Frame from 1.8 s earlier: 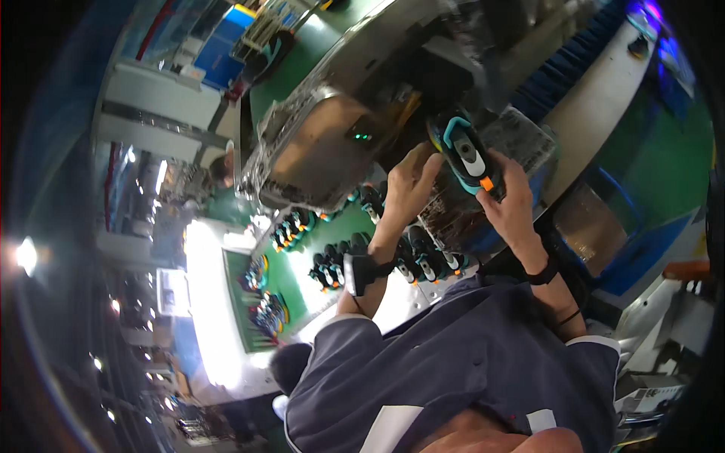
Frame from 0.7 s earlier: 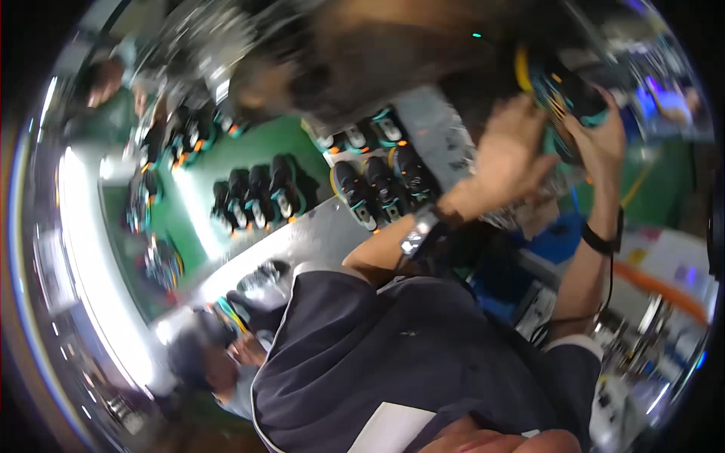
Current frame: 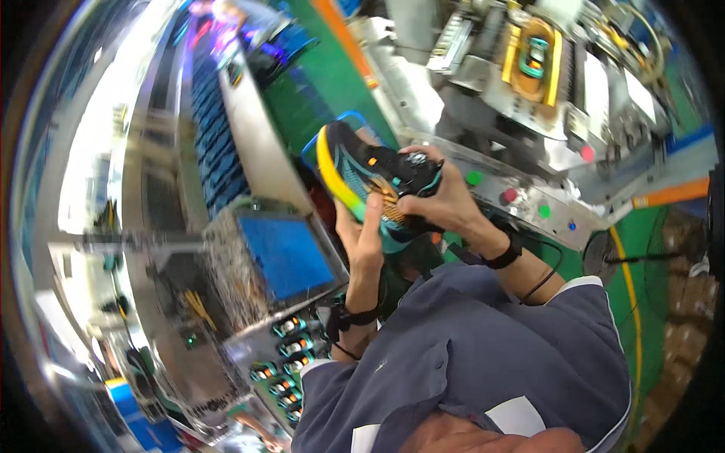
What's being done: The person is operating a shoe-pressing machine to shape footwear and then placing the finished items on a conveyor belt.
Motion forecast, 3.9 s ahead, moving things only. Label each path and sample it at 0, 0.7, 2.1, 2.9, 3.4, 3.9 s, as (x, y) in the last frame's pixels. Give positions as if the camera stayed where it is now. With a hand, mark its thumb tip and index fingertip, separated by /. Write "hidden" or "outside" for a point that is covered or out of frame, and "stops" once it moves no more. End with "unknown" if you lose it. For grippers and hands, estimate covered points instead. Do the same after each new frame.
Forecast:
black sneaker with teal and yellow sole: (376, 187) (616, 144) (535, 50) stops
black sneaker with teal and yellow sole: (535, 54) (542, 44) (412, 223) (330, 391) (316, 393) (319, 389)
left hand: (374, 196)/(360, 174) (544, 67)/(524, 47) (424, 244)/(417, 241) (346, 378)/(346, 384) (340, 375)/(336, 390) (170, 431)/(170, 439)
right hand: (402, 204)/(405, 156) (623, 156)/(637, 153) (463, 163)/(460, 160) (444, 139)/(448, 125) (351, 148)/(350, 138) (237, 269)/(231, 268)

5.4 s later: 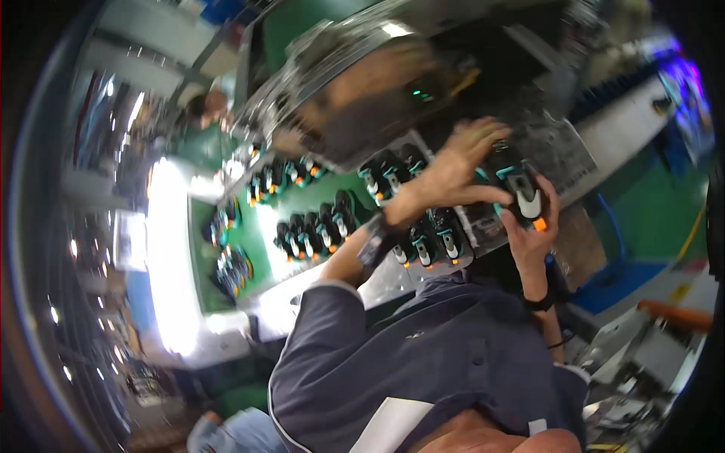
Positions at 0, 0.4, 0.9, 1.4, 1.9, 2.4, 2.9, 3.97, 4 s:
black sneaker with teal and yellow sole: (599, 452) (599, 452) (599, 452) (599, 452) (599, 452) (597, 448) (616, 402) (461, 308) (447, 296)
black sneaker with teal and yellow sole: (513, 183) (467, 167) (491, 163) (596, 366) outside outside (595, 447) outside outside
left hand: (500, 200)/(505, 129) (503, 168)/(507, 126) (473, 129)/(467, 104) (583, 338)/(593, 324) outside/(602, 443) (595, 449)/(598, 443) (599, 398)/(611, 377) (457, 311)/(456, 303) (443, 302)/(441, 294)
right hand: (509, 209)/(547, 174) (499, 180)/(513, 130) (493, 170)/(516, 140) (577, 367)/(604, 359) outside outside (602, 445)/(596, 452) (564, 373)/(567, 370) (568, 367)/(571, 364)

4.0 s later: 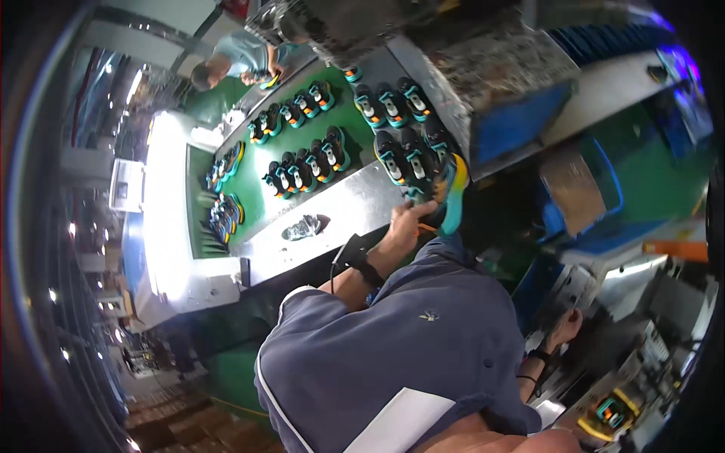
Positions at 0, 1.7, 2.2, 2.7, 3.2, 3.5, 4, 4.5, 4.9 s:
black sneaker with teal and yellow sole: (439, 193) (274, 182) (299, 173) (300, 166) (300, 166) (300, 166) hidden hidden hidden
black sneaker with teal and yellow sole: (335, 148) (335, 148) (358, 133) stops
black sneaker with teal and yellow sole: hidden hidden hidden hidden outside outside outside (512, 55) (515, 44)
black sneaker with teal trim: (317, 162) (317, 162) (344, 144) stops
black sneaker with teal trim: (298, 171) (298, 171) (328, 156) stops
black sneaker with teal trim: (279, 179) (279, 179) (312, 164) stops
left hand: (436, 203)/(434, 200) (276, 198)/(275, 197) (314, 182)/(307, 188) (234, 74)/(227, 78) outside outside outside (489, 21)/(485, 17) (496, 65)/(484, 32)

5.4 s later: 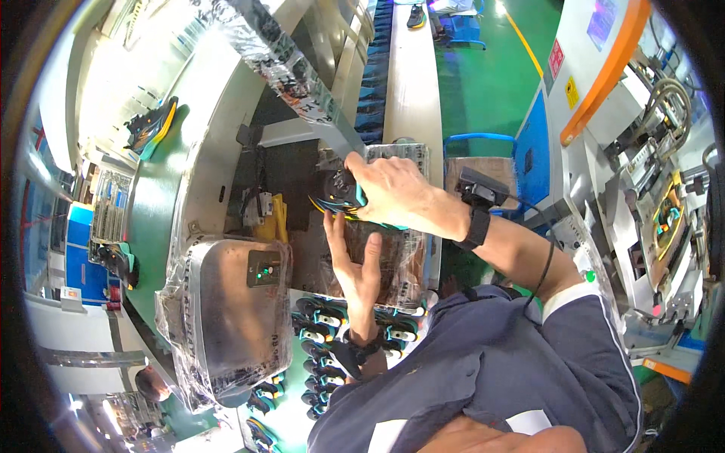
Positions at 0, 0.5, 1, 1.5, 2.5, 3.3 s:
black sneaker with teal and yellow sole: (668, 215) (668, 215) (668, 215) (663, 209) (596, 226) (456, 357)
black sneaker with teal and yellow sole: (346, 193) (481, 196) (665, 258) (679, 296) (664, 215) (666, 214)
left hand: (378, 234)/(341, 212) (463, 219)/(455, 196) (658, 225)/(652, 221) (662, 225)/(659, 199) (586, 251)/(575, 234) (457, 365)/(459, 364)
right hand: (368, 206)/(360, 167) (504, 233)/(517, 172) (661, 269)/(669, 263) (679, 305)/(685, 308) (662, 207)/(672, 210) (573, 248)/(573, 242)

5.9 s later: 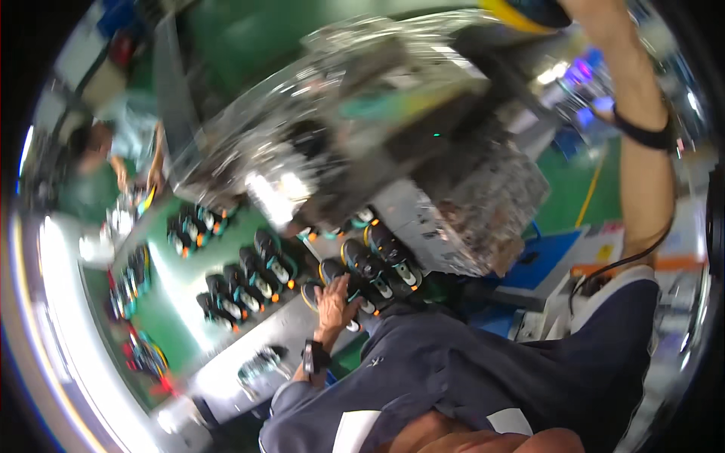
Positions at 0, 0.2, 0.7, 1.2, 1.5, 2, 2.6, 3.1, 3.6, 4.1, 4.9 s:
black sneaker with teal and yellow sole: (588, 372) (588, 372) (588, 372) (588, 372) (587, 368) (592, 360) (556, 341) (447, 365) (300, 329) (341, 341) hidden
black sneaker with teal and yellow sole: hidden (576, 206) (580, 343) (564, 417) (558, 436) (582, 375) stops
left hand: (362, 304)/(348, 279) (440, 287)/(448, 272) (585, 340)/(584, 342) (589, 381)/(589, 367) (578, 374)/(588, 359) (588, 358)/(587, 351) (539, 345)/(537, 336) (427, 372)/(418, 363) (313, 332)/(301, 331) (143, 83)/(120, 60) outside

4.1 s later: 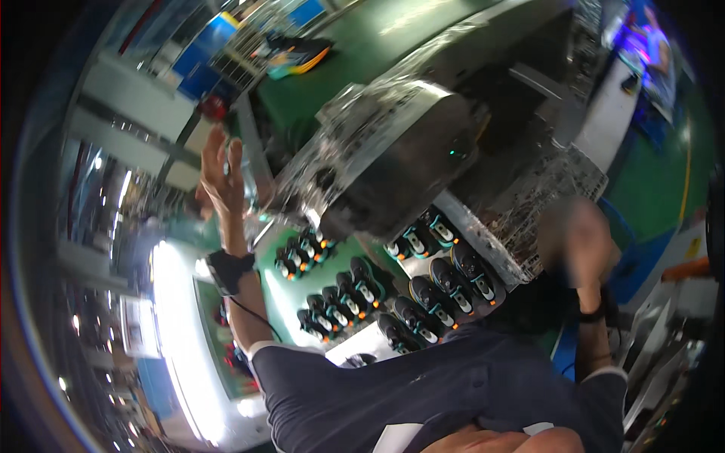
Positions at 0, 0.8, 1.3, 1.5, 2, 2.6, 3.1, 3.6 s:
black sneaker with teal and yellow sole: hidden hidden hidden hidden hidden hidden (651, 416) (655, 341)
black sneaker with teal and yellow sole: (297, 57) (276, 62) (352, 17) (548, 96) (653, 384) hidden hidden (649, 414)
left hand: (237, 142)/(216, 127) (277, 50)/(258, 55) (327, 51)/(324, 6) (483, 87)/(542, 42) unknown
right hand: (580, 225)/(581, 212) (544, 221)/(547, 215) (540, 220)/(545, 208) (602, 233)/(644, 200) (650, 394)/(664, 385) unknown

